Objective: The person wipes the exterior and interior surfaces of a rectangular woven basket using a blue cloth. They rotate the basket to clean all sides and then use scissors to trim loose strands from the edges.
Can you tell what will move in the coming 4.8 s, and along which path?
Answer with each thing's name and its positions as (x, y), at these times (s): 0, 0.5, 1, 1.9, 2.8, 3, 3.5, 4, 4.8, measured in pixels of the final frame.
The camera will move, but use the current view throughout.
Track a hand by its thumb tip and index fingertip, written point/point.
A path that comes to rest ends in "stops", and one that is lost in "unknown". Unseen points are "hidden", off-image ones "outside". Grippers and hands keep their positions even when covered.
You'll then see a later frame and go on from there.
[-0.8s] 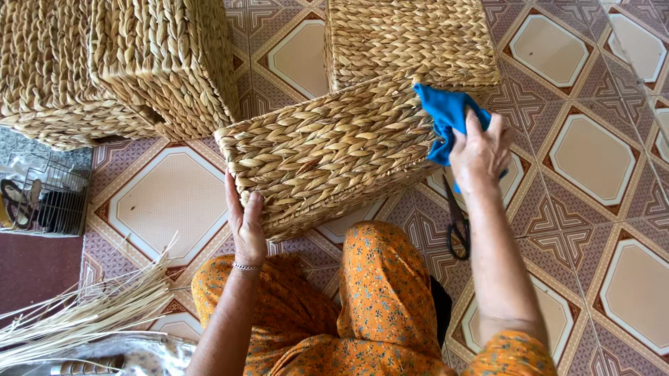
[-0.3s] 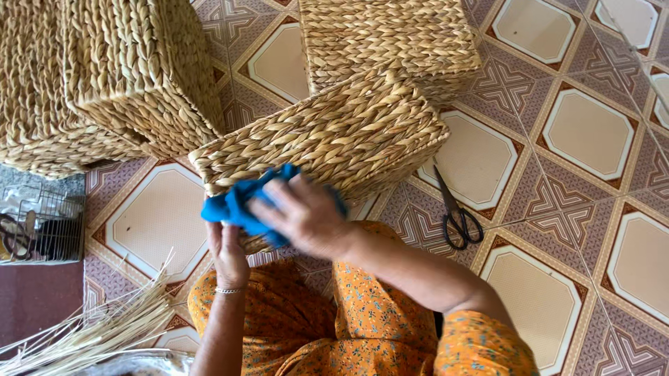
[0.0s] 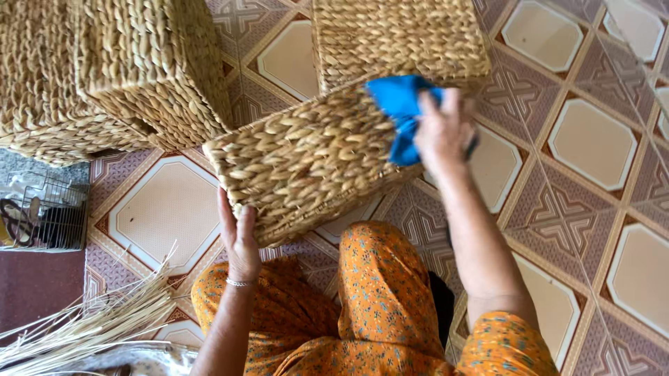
rectangular woven basket: (314, 159) (353, 175) (349, 203) (350, 188) (351, 182) (352, 169) stops
blue cloth: (406, 113) (274, 210) (488, 134) (470, 206) (477, 200) (466, 176) (351, 214) (330, 230) (316, 211)
black-handled scissors: (461, 218) (461, 218) (461, 218) (461, 218) (461, 218) (461, 218) (461, 218) (457, 237) (502, 219)
left hand: (246, 208)/(221, 184) (269, 251)/(237, 221) (257, 270)/(227, 234) (277, 229)/(281, 213) (281, 212)/(276, 201) (319, 217)/(283, 179) (360, 212)/(365, 189) (330, 250)/(341, 241) (399, 225)/(398, 217)
right hand: (419, 114)/(419, 100) (279, 214)/(270, 209) (491, 129)/(497, 121) (476, 202)/(478, 188) (472, 204)/(486, 203) (456, 190)/(465, 182) (485, 190)/(483, 191) (461, 248)/(471, 227) (504, 254)/(505, 222)

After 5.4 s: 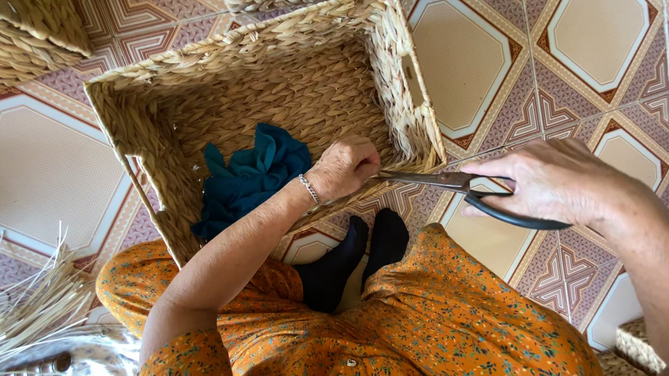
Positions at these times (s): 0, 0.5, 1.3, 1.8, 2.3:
rectangular woven basket: (267, 120) (267, 120) (267, 120) (298, 135) (301, 136)
blue cloth: (251, 178) (251, 178) (260, 186) outside (165, 69)
black-handled scissors: (468, 186) (440, 194) (456, 132) (461, 125) (461, 125)
left hand: (374, 169)/(372, 167) (364, 156)/(367, 151) (268, 172)/(276, 154) (380, 47)/(413, 7) (170, 83)/(179, 50)
right hand: (469, 211)/(461, 178) (439, 212)/(441, 181) (449, 152)/(460, 136) (437, 125)/(443, 86) (435, 126)/(436, 86)

